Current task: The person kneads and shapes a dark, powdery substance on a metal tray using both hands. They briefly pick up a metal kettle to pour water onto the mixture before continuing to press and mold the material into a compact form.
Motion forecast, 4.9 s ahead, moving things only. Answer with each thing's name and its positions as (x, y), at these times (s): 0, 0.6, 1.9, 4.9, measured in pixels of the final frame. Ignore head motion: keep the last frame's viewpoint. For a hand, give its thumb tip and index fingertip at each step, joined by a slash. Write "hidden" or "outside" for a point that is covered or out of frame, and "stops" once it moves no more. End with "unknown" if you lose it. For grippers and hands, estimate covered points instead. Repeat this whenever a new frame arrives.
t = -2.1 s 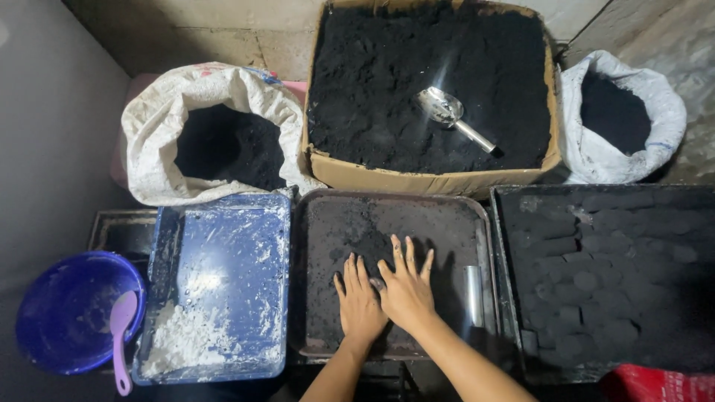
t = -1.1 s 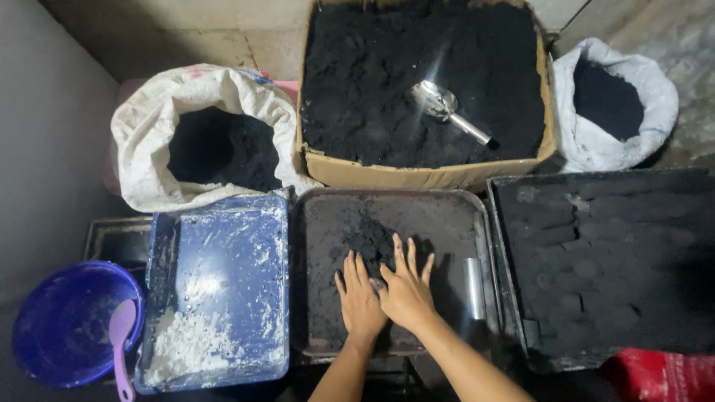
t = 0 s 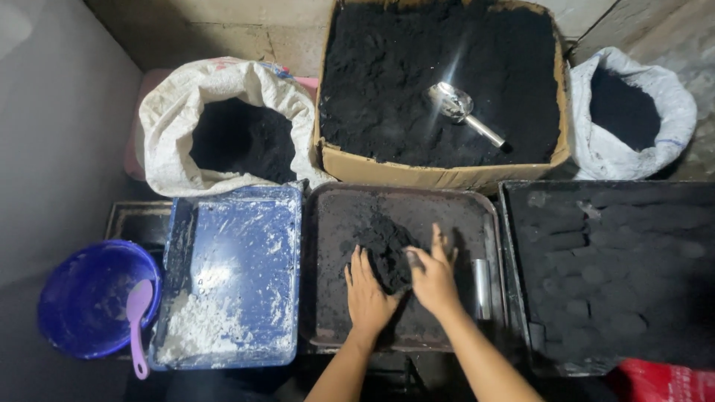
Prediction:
left hand: (405, 286)/(364, 251) (389, 277)/(370, 241) (402, 272)/(368, 249) outside
right hand: (409, 258)/(403, 252) (384, 277)/(390, 262) (401, 261)/(397, 244) unknown

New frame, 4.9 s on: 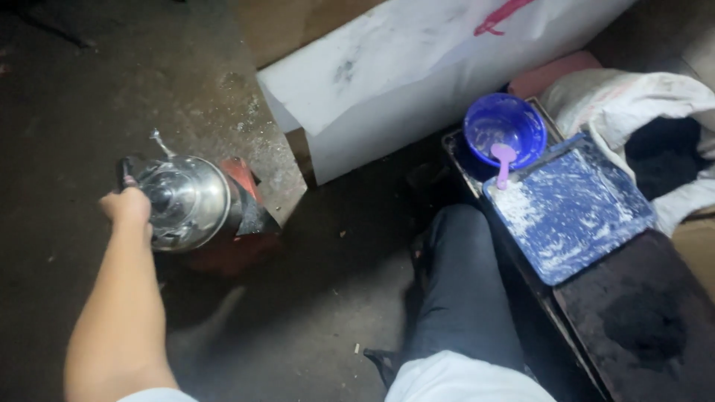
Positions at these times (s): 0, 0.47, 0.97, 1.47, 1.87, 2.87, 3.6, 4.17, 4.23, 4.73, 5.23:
metal kettle with black handle: (181, 203) (179, 261) (364, 275) outside outside outside outside outside outside outside outside
left hand: (130, 179)/(127, 190) (110, 223)/(112, 226) unknown

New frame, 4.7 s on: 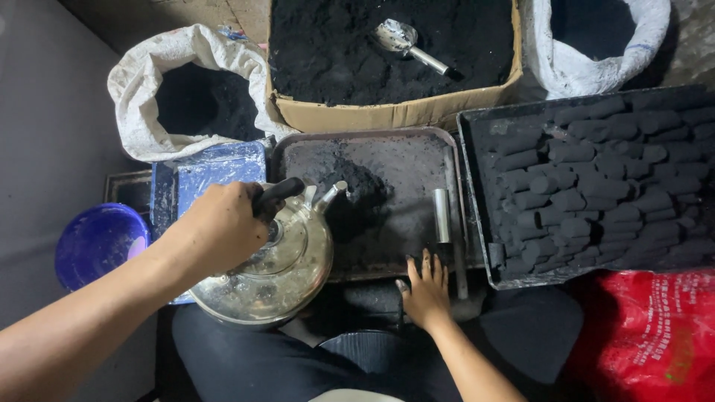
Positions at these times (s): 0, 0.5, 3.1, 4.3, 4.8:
metal kettle with black handle: (261, 252) (222, 281) outside hidden hidden
left hand: (253, 232)/(256, 220) (199, 238)/(183, 269) outside (358, 207)/(338, 174) (357, 216)/(335, 171)
right hand: (398, 282)/(410, 261) (403, 288)/(411, 258) (379, 268)/(378, 252) (359, 204)/(350, 180) (357, 207)/(346, 174)

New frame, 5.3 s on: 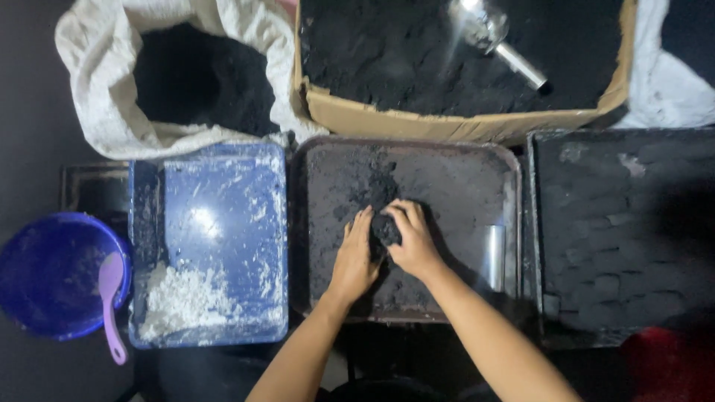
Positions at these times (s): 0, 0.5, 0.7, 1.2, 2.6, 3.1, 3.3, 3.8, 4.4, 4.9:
left hand: (382, 257)/(370, 213) (395, 267)/(373, 218) (393, 253)/(394, 217) (381, 242)/(381, 212) (371, 268)/(370, 211) (388, 269)/(365, 214) (387, 264)/(360, 211) (376, 278)/(365, 208) (381, 255)/(389, 207) (386, 267)/(373, 207)
right hand: (393, 241)/(385, 213) (396, 253)/(383, 206) (402, 251)/(407, 206) (400, 245)/(391, 211) (403, 240)/(389, 195) (380, 228)/(370, 212) (391, 256)/(385, 217) (406, 252)/(419, 218) (411, 237)/(392, 212) (390, 250)/(393, 199)

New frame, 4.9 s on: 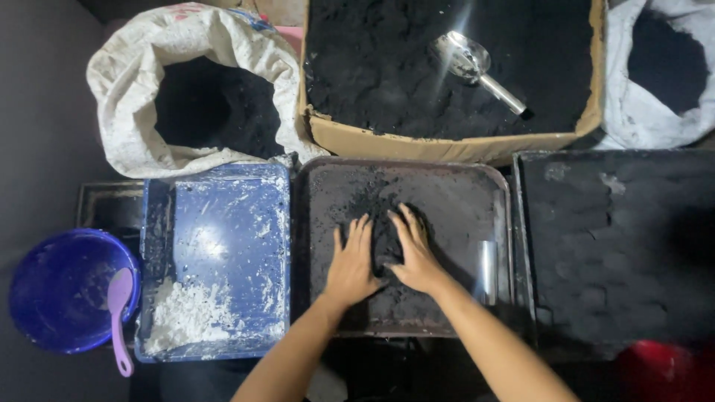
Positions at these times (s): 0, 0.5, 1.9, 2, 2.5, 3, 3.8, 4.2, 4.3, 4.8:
black charcoal mixture lump: (383, 240) (388, 245) (388, 250) (392, 252) (392, 240) (393, 229) (391, 244) (389, 251) (396, 251) (391, 237)
left hand: (383, 279)/(371, 222) (380, 272)/(376, 231) (376, 275)/(379, 223) (372, 299)/(371, 236) (393, 261)/(381, 226) (391, 259)/(381, 209) (376, 271)/(383, 232) (378, 288)/(379, 237) (382, 308)/(379, 245) (390, 271)/(383, 228)
right hand: (387, 263)/(389, 214) (391, 254)/(386, 232) (404, 258)/(396, 238) (418, 271)/(418, 238) (392, 258)/(396, 225) (399, 231)/(399, 205) (405, 264)/(391, 230) (408, 266)/(391, 226) (414, 278)/(412, 227) (399, 242)/(390, 226)

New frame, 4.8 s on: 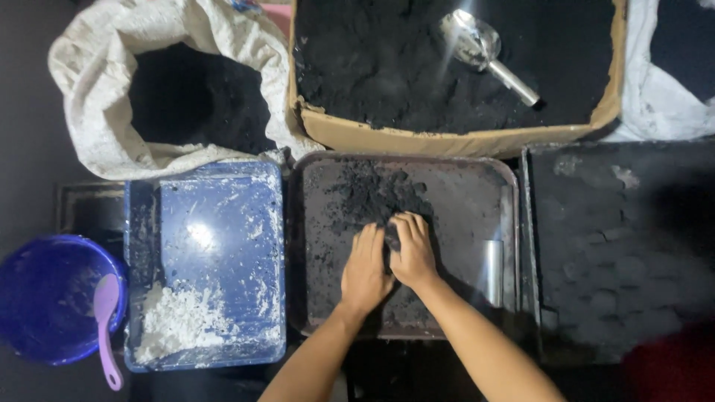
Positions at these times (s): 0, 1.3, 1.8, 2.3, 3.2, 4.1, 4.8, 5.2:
left hand: (390, 272)/(382, 228) (368, 240)/(374, 232) (364, 244)/(377, 218) (373, 240)/(381, 222) (385, 267)/(380, 224) (390, 252)/(376, 202) (382, 274)/(389, 222) (370, 265)/(386, 239)
right hand: (399, 242)/(389, 226) (411, 225)/(410, 224) (420, 238)/(409, 210) (404, 229)/(398, 211) (395, 252)/(389, 222) (399, 223)/(384, 197) (402, 262)/(391, 220) (403, 256)/(393, 228)

